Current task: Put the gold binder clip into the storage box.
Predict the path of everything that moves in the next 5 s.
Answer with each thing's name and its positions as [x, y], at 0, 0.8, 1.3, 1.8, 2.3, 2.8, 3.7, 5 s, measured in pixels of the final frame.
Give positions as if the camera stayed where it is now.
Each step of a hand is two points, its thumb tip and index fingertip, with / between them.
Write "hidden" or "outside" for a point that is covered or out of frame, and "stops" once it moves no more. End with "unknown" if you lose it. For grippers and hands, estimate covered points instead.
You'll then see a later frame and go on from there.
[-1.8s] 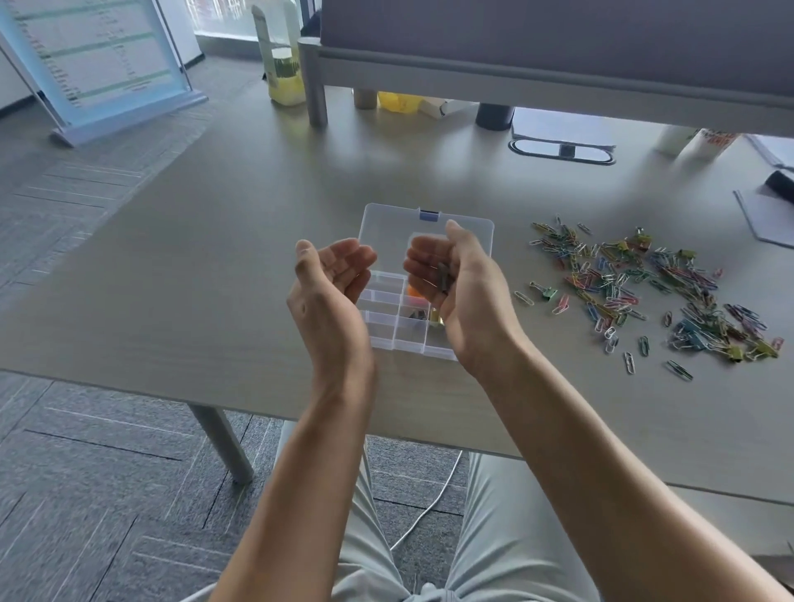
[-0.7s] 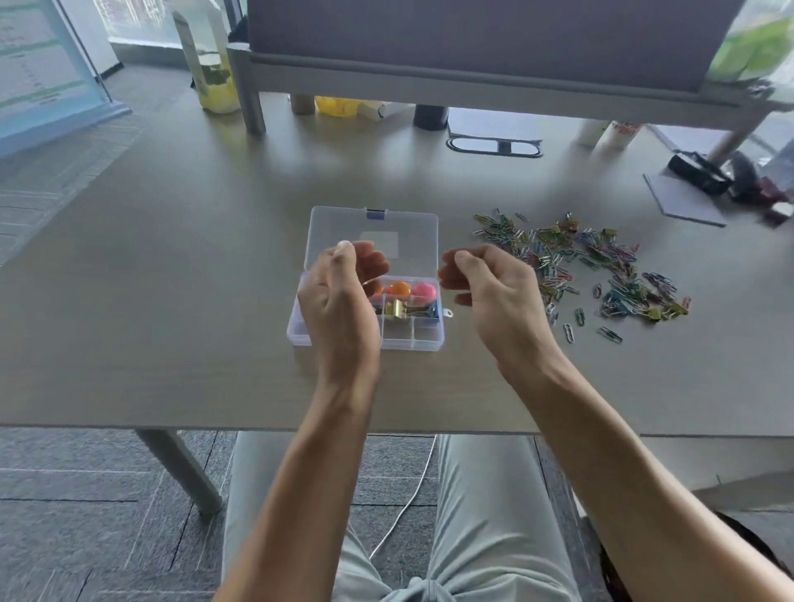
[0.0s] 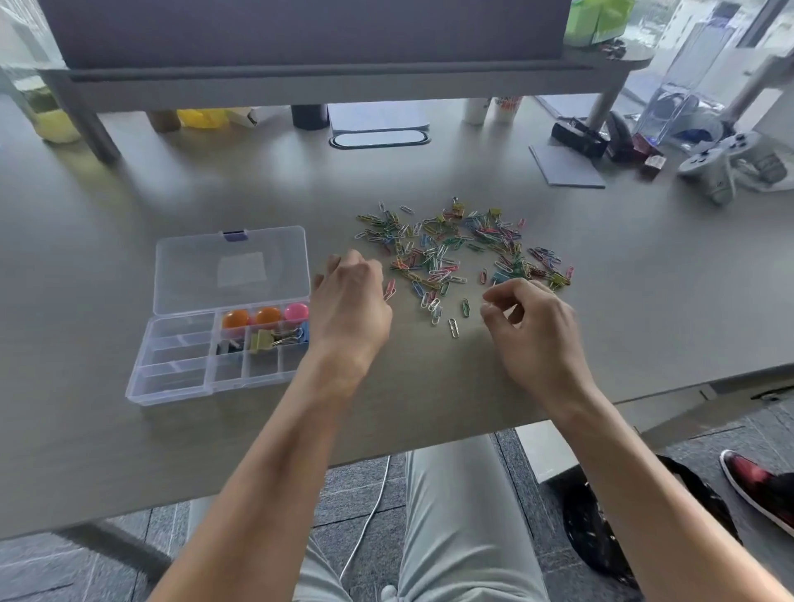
handful of colored binder clips: hidden hidden [429, 260] [432, 247] hidden hidden [487, 249] hidden
left hand: [360, 292]/[374, 273] [393, 261]/[395, 245] [431, 263]/[440, 258] [434, 245]/[446, 239] [434, 246]/[454, 248] [502, 268]/[499, 259] [484, 242]/[509, 238] [555, 220]/[544, 245]
right hand: [486, 303]/[485, 299] [527, 296]/[527, 285] [498, 292]/[509, 287] [509, 290]/[514, 288] [509, 295]/[506, 281] [523, 311]/[535, 302] [545, 282]/[550, 272] [598, 242]/[582, 244]

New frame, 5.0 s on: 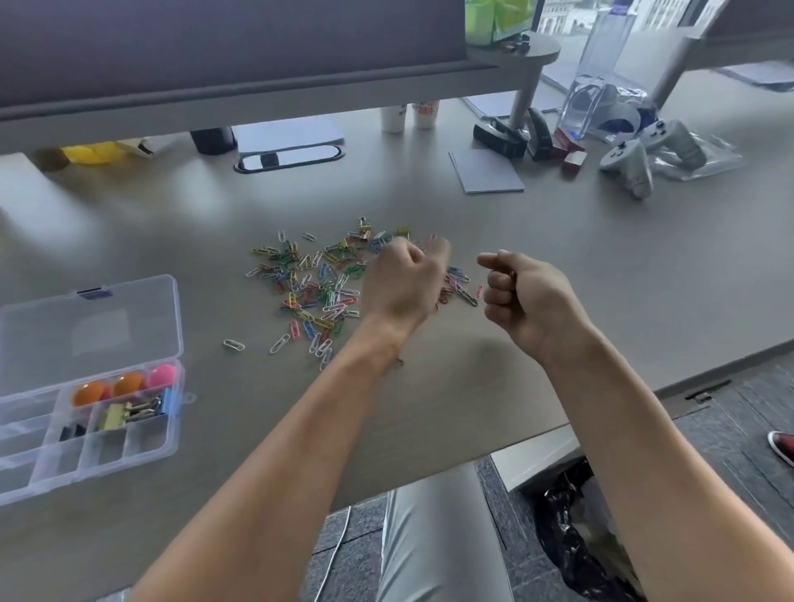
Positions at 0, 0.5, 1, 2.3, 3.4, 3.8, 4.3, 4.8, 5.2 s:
handful of colored binder clips: hidden [308, 245] hidden [305, 228] hidden hidden hidden hidden [295, 330]
handful of colored binder clips: hidden hidden [393, 203] [359, 225] [445, 215] [447, 216] [457, 227] [452, 231] [416, 307]
left hand: [439, 243]/[430, 273] [306, 234]/[322, 227] [341, 232]/[333, 230] [307, 213]/[311, 219] [356, 197]/[348, 201] [362, 215]/[349, 214] [357, 214]/[364, 188] [359, 193]/[351, 189] [303, 307]/[291, 311]
right hand: [497, 259]/[479, 263] [396, 219]/[421, 240] [385, 187]/[394, 207] [363, 234]/[369, 231] [437, 195]/[436, 208] [437, 197]/[442, 207] [440, 204]/[447, 216] [436, 208]/[441, 220] [402, 273]/[405, 288]

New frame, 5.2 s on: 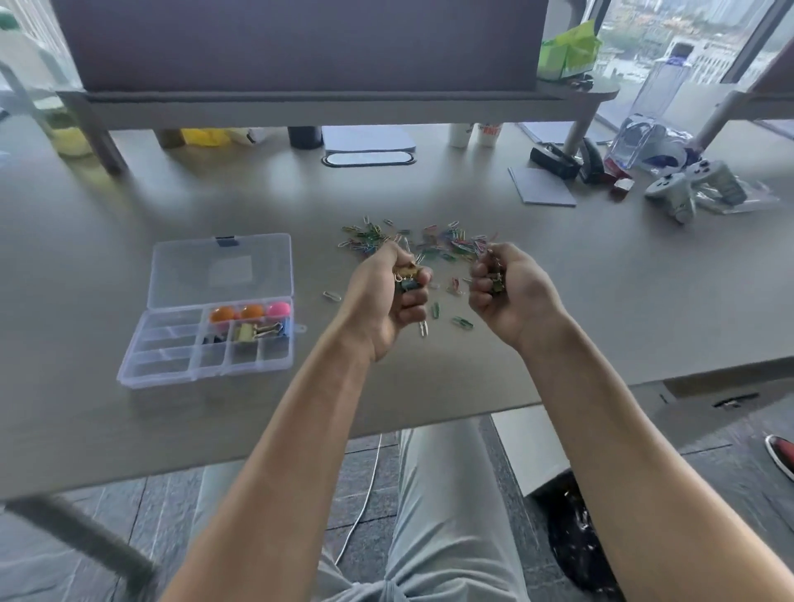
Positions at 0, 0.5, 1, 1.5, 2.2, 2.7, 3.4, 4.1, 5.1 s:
handful of colored binder clips: [407, 278] [319, 348] [345, 364] [345, 364] hidden hidden hidden hidden hidden
handful of colored binder clips: [496, 278] [412, 340] [378, 362] [378, 362] hidden hidden hidden hidden hidden
blue binder clip: hidden hidden [392, 377] [400, 370] [285, 340] [265, 348] [273, 350] stops
green binder clip: hidden hidden hidden hidden [327, 381] [327, 381] [327, 381] [327, 381] [312, 393]
left hand: [411, 264]/[403, 263] [309, 319]/[329, 332] [305, 306]/[350, 319] [307, 357]/[326, 355] [262, 397]/[246, 357] [264, 400]/[245, 358] [268, 402]/[243, 356] [266, 397]/[242, 355] [314, 406]/[306, 373]
right hand: [483, 252]/[489, 261] [418, 304]/[396, 315] [416, 336]/[402, 322] [379, 372]/[397, 362] [291, 349]/[291, 336] [273, 346]/[271, 347] [275, 341]/[284, 339] [309, 335]/[320, 338] [372, 381]/[379, 369]

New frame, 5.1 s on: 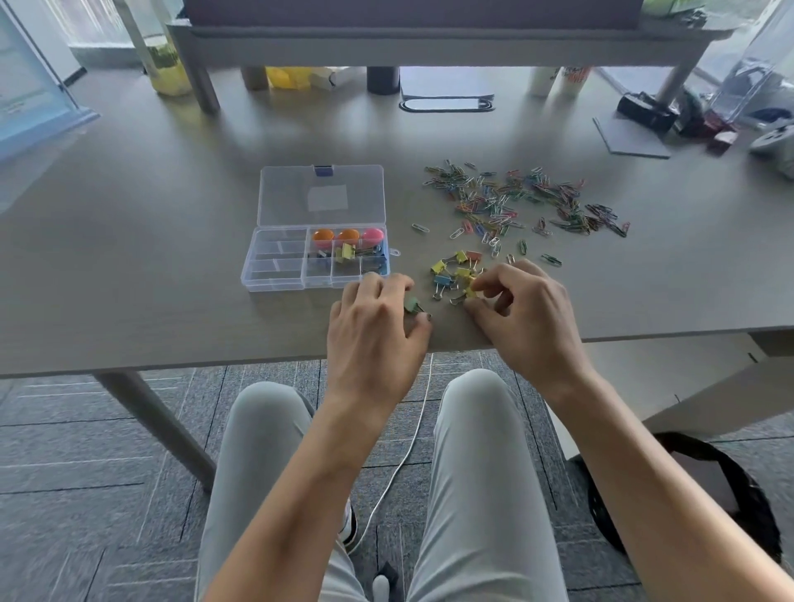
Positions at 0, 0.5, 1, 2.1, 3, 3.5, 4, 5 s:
green binder clip: [413, 304] [406, 313] [390, 314] [380, 311] stops
yellow binder clip: [469, 294] [467, 301] [431, 253] [376, 270] stops
left hand: [418, 313]/[409, 286] [404, 310]/[404, 301] [390, 324]/[381, 318] [376, 321]/[377, 304] [376, 320]/[377, 305] [377, 322]/[377, 311] [378, 322]/[375, 315] [372, 316]/[373, 305]
right hand: [468, 300]/[475, 289] [468, 307]/[472, 296] [424, 261]/[436, 253] [382, 264]/[388, 264] [381, 253]/[388, 258] [386, 260]/[380, 268] [382, 251]/[379, 262] [379, 258]/[390, 259]

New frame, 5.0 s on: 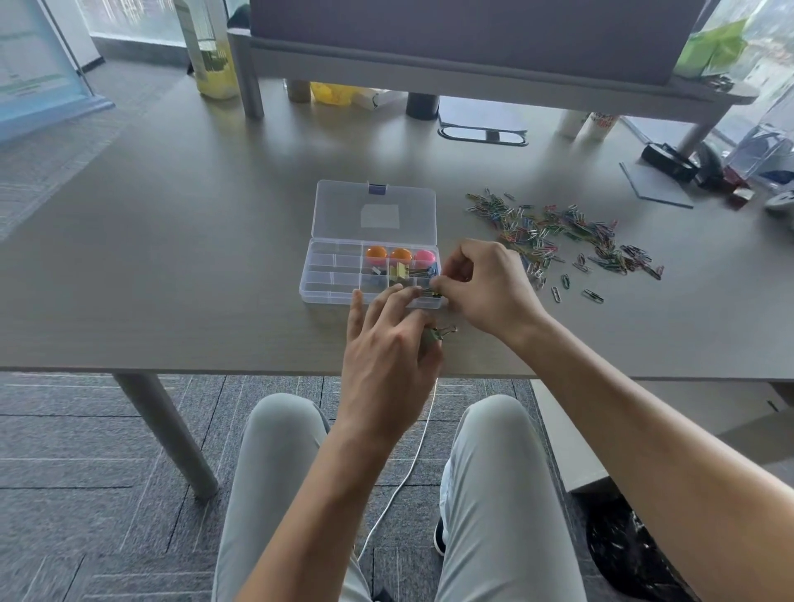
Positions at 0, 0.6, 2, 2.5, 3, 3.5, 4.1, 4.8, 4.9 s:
green binder clip: [438, 335] [436, 303] [427, 290] [425, 290] [428, 288] [424, 288] [423, 286] [429, 290] [429, 291]
left hand: [430, 337]/[430, 327] [430, 307]/[429, 290] [425, 310]/[413, 285] [420, 313]/[414, 285] [415, 309]/[416, 286] [418, 301]/[416, 275] [411, 310]/[413, 275] [412, 312]/[414, 285] [413, 312]/[417, 288]
right hand: [435, 281]/[447, 282] [453, 296]/[456, 304] [443, 294]/[439, 291] [446, 286]/[430, 291] [455, 284]/[451, 280] [430, 287]/[433, 291] [430, 282]/[432, 286] [451, 292]/[434, 295] [452, 292]/[434, 295]

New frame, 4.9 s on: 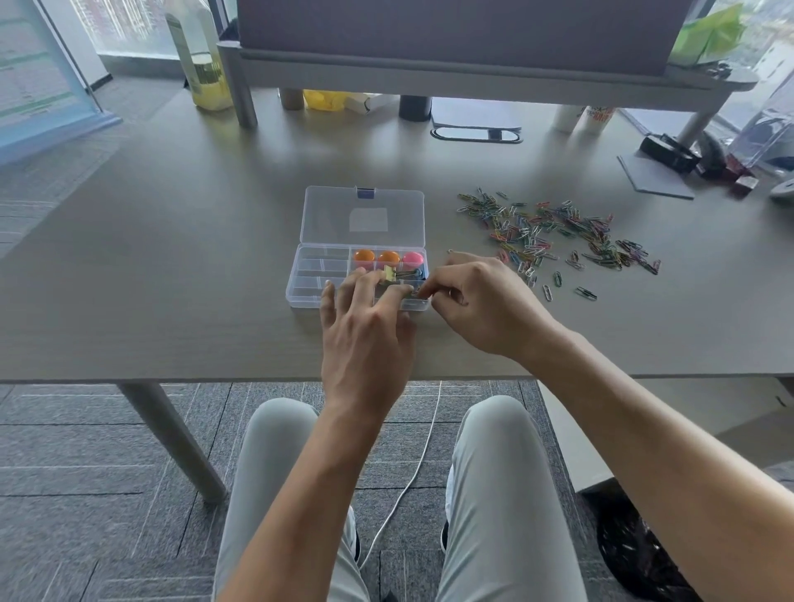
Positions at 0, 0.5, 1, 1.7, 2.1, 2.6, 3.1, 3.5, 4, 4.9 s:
gold binder clip: hidden [514, 311] [518, 309] [535, 322] [536, 320] [433, 284] [392, 284] [389, 290] stops
dark blue binder clip: hidden [485, 308] [484, 314] [482, 320] [468, 322] [388, 320] [377, 321] stops
left hand: [399, 315]/[404, 290] [448, 308]/[440, 279] [486, 324]/[483, 307] [476, 313]/[470, 310] [472, 321]/[468, 299] [383, 322]/[388, 312] [375, 326]/[383, 321] [375, 326]/[383, 322] [373, 327]/[382, 325] [371, 325]/[382, 315]
right hand: [437, 294]/[420, 298] [539, 285]/[526, 289] [516, 317]/[519, 301] [522, 323]/[532, 318] [527, 327]/[537, 314] [428, 282]/[437, 278] [394, 272]/[404, 276] [390, 280]/[397, 284] [391, 277]/[397, 282] [408, 278]/[391, 284]

